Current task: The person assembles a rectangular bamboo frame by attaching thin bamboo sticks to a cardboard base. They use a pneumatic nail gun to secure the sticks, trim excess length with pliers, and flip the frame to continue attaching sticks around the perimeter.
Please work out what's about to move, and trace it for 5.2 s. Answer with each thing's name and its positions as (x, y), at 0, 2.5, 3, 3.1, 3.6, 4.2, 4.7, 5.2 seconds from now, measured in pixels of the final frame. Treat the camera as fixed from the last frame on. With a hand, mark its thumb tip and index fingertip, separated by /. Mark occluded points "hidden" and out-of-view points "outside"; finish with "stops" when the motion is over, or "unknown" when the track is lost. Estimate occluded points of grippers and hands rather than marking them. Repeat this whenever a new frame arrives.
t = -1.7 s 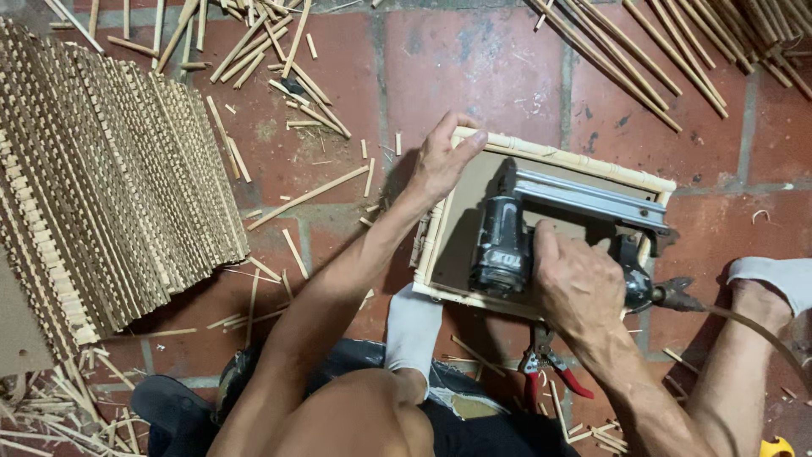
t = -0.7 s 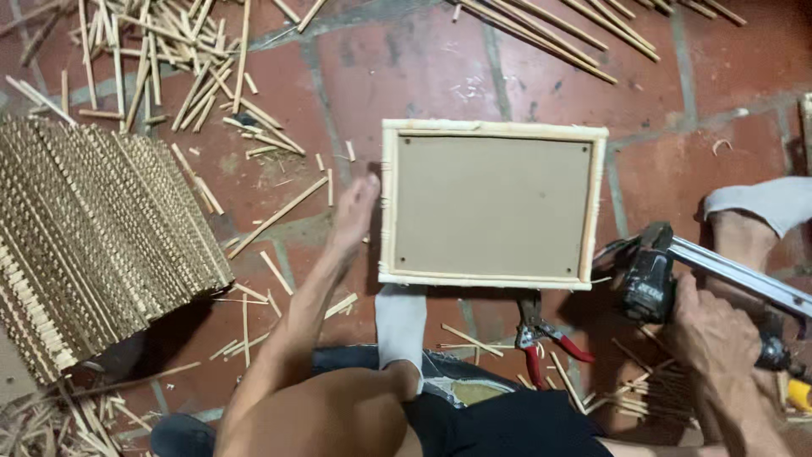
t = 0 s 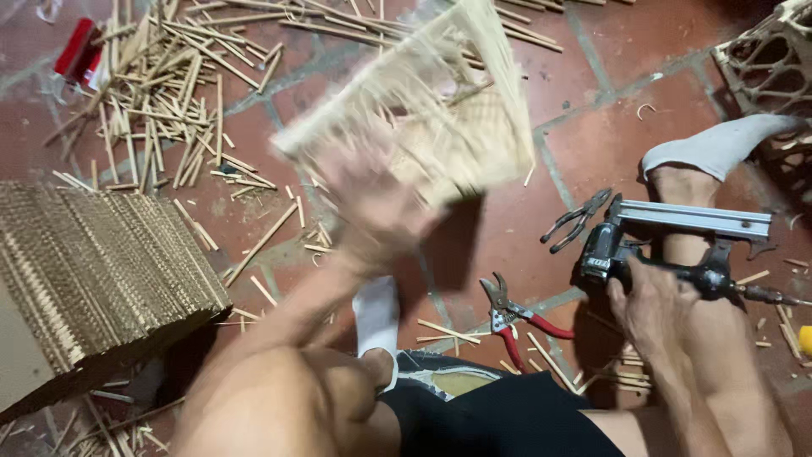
black pneumatic nail gun: (666, 251) (641, 248) stops
rectangular bamboo basket frame: hidden hidden hidden outside outside outside (459, 120) (431, 147)

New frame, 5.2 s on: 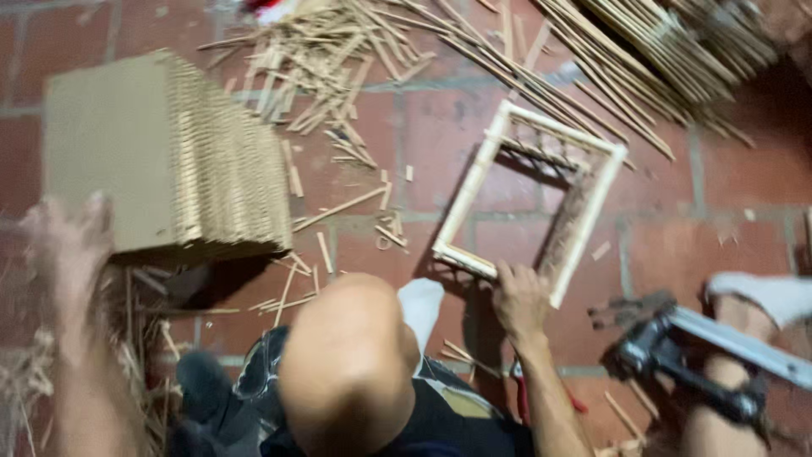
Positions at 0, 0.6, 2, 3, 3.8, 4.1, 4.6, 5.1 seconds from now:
rectangular bamboo basket frame: (530, 203) (522, 209) (534, 203) (534, 207) (526, 232) (523, 234) (527, 225) (520, 232)
cardboard base sheet: (108, 159) (181, 243) (534, 203) (534, 207) (526, 232) (523, 234) (527, 225) (521, 235)
left hand: (121, 200)/(56, 189) (352, 347)/(355, 320) (468, 203)/(467, 194) (482, 194)/(484, 187) (478, 215)/(465, 179) (499, 234)/(515, 211) stops
right hand: (501, 280)/(497, 264) (483, 286)/(490, 264) (580, 244)/(593, 235) (569, 226)/(569, 225) (557, 249)/(559, 249) (559, 247)/(560, 248) (532, 369)/(563, 357) (555, 364)/(565, 360)

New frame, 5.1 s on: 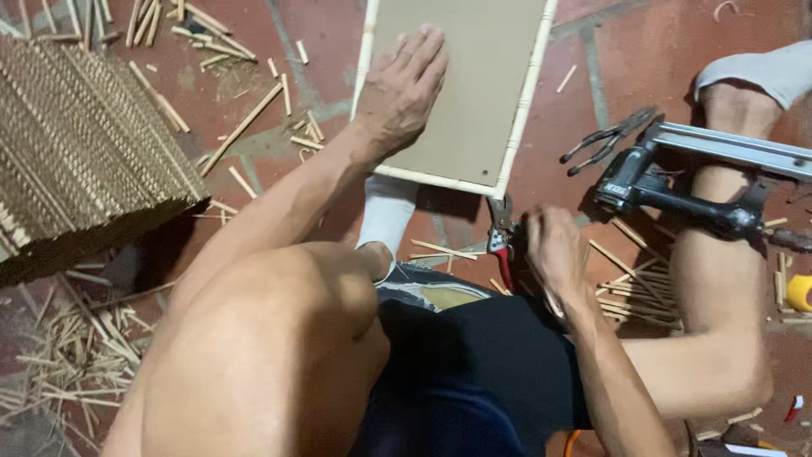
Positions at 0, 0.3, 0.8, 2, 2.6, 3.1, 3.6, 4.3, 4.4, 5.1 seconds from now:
rectangular bamboo basket frame: (454, 76) (456, 71) (460, 47) (462, 47) (464, 53) (448, 56) (456, 59) (460, 63) (455, 71) (432, 69)
cardboard base sheet: (457, 79) (458, 73) (460, 47) (462, 47) (464, 53) (448, 56) (456, 59) (460, 61) (455, 70) (441, 71)
black-handled pliers: (609, 138) (633, 120) outside outside (536, 51) (606, 78) (587, 12) (549, 6) (597, 41) (557, 135)
left hand: (435, 82)/(442, 51) (435, 78)/(442, 46) (438, 72)/(444, 38) (441, 72)/(446, 38) (443, 63)/(443, 42) (436, 67)/(433, 57) outside outside outside outside
right hand: (533, 218)/(544, 210) (563, 132)/(625, 109) (536, 16)/(540, 6) (574, 21)/(584, 8) (523, 77)/(530, 65) (580, 99)/(585, 90) (581, 64)/(590, 36) (560, 55)/(571, 26) (573, 84)/(586, 61) (587, 236)/(588, 234)

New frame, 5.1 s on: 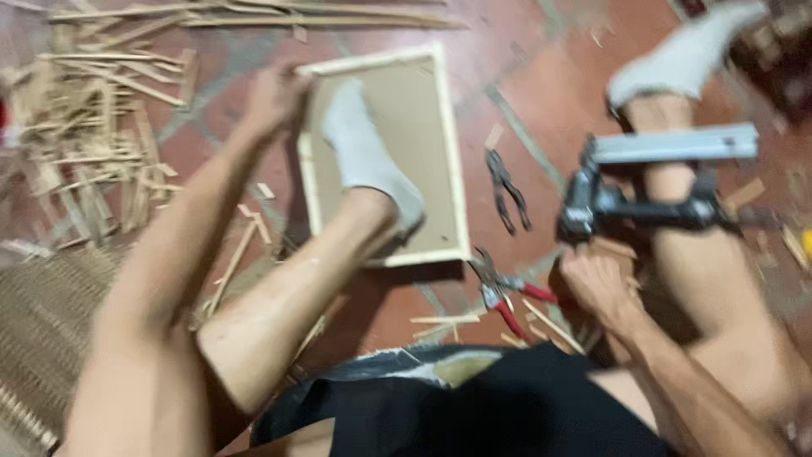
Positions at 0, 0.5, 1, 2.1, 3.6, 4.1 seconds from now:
black pneumatic nail gun: (650, 184) (650, 184) (648, 171) (571, 127) (456, 93) (450, 93)
short thin bamboo stick: hidden (439, 30) (399, 55) (389, 63) (375, 59) (369, 59)
left hand: (309, 78)/(301, 69) (426, 43)/(426, 33) (391, 66)/(392, 62) (395, 68)/(412, 53) (361, 66)/(370, 55) (350, 69)/(362, 56)
right hand: (576, 260)/(577, 258) (495, 26)/(498, 16) (605, 228)/(613, 186) (557, 156)/(562, 125) (455, 114)/(451, 94) (442, 112)/(443, 103)

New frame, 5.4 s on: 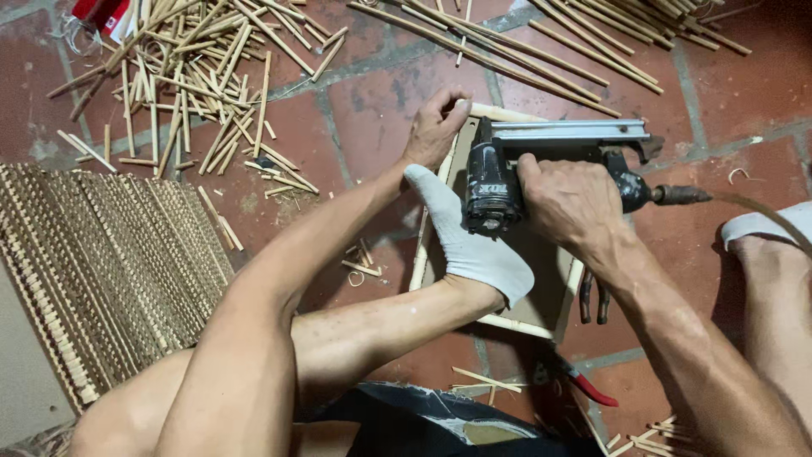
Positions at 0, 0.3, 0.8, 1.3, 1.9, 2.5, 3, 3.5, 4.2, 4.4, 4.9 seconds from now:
black pneumatic nail gun: (548, 168) (543, 168) (692, 281) (706, 390) (703, 376) (712, 369) stops
rectangular bamboo basket frame: (505, 222) (505, 222) (505, 224) (520, 246) (458, 231) (497, 246) (514, 240) (513, 249) (507, 255) (498, 257) (488, 258)
cardboard base sheet: (514, 241) (512, 243) (504, 223) (536, 214) (470, 228) (506, 246) (527, 238) (524, 250) (521, 258) (512, 262) (495, 258)
black-handled pliers: (593, 294) (593, 294) (593, 294) (593, 294) (593, 294) (589, 252) (655, 116) (670, 168) (609, 234) (668, 234) (658, 217)
short thin bamboo stick: hidden hidden (534, 139) hidden hidden (489, 341) (502, 341) (506, 351) (502, 358) (500, 363) (496, 373)
left hand: (466, 104)/(469, 97) (466, 103)/(465, 97) (482, 110)/(481, 100) (564, 301)/(575, 297) (433, 165)/(432, 167) (460, 179)/(446, 190) (466, 178)/(466, 185) (475, 179)/(457, 177) (555, 190)/(550, 155) (551, 196)/(545, 161) (544, 198)/(529, 180)
right hand: (542, 184)/(543, 179) (535, 188)/(540, 181) (660, 287)/(648, 242) (636, 371)/(644, 345) (625, 343)/(638, 318) (579, 273)/(594, 246) (624, 145)/(626, 141) (657, 216)/(667, 201) (631, 259)/(639, 244) (656, 239)/(663, 235) outside

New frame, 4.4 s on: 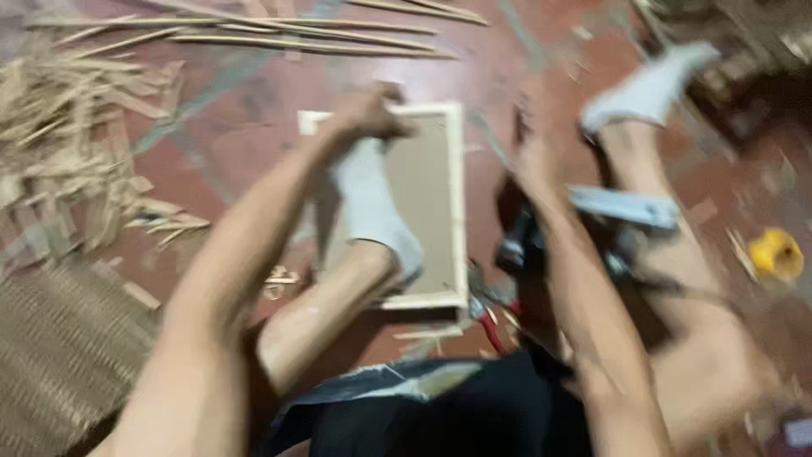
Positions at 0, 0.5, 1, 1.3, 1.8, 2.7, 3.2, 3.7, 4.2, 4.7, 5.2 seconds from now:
black pneumatic nail gun: (596, 235) (596, 235) (596, 235) (596, 235) (576, 217) (484, 153) (475, 154) (440, 149) (444, 151) (409, 144) (373, 134)
cardboard base sheet: (403, 207) (382, 208) (398, 206) (405, 204) (405, 204) (414, 205) (414, 203) (390, 203) (392, 202) (415, 217) (412, 210)
short thin bamboo stick: hidden hidden (676, 89) (443, 102) (397, 115) (396, 110) (398, 112) (392, 113) (388, 110) (386, 105) (360, 109)
left hand: (408, 133)/(396, 105) (398, 137)/(383, 127) (404, 128)/(385, 110) (415, 117)/(422, 89) (391, 121)/(395, 115) (404, 126)/(421, 107) (408, 122)/(421, 108) (392, 114)/(384, 105) (376, 116)/(371, 107) (338, 116)/(337, 111) (328, 108)/(336, 100)
right hand: (512, 135)/(519, 129) (707, 180)/(717, 178) (693, 105)/(715, 98) (469, 101)/(486, 87) (556, 233)/(567, 209) (483, 200)/(490, 157) (482, 185)/(489, 162) (455, 173)/(458, 168) (454, 177)/(459, 171) (428, 163)/(429, 154) (392, 154)/(395, 148)

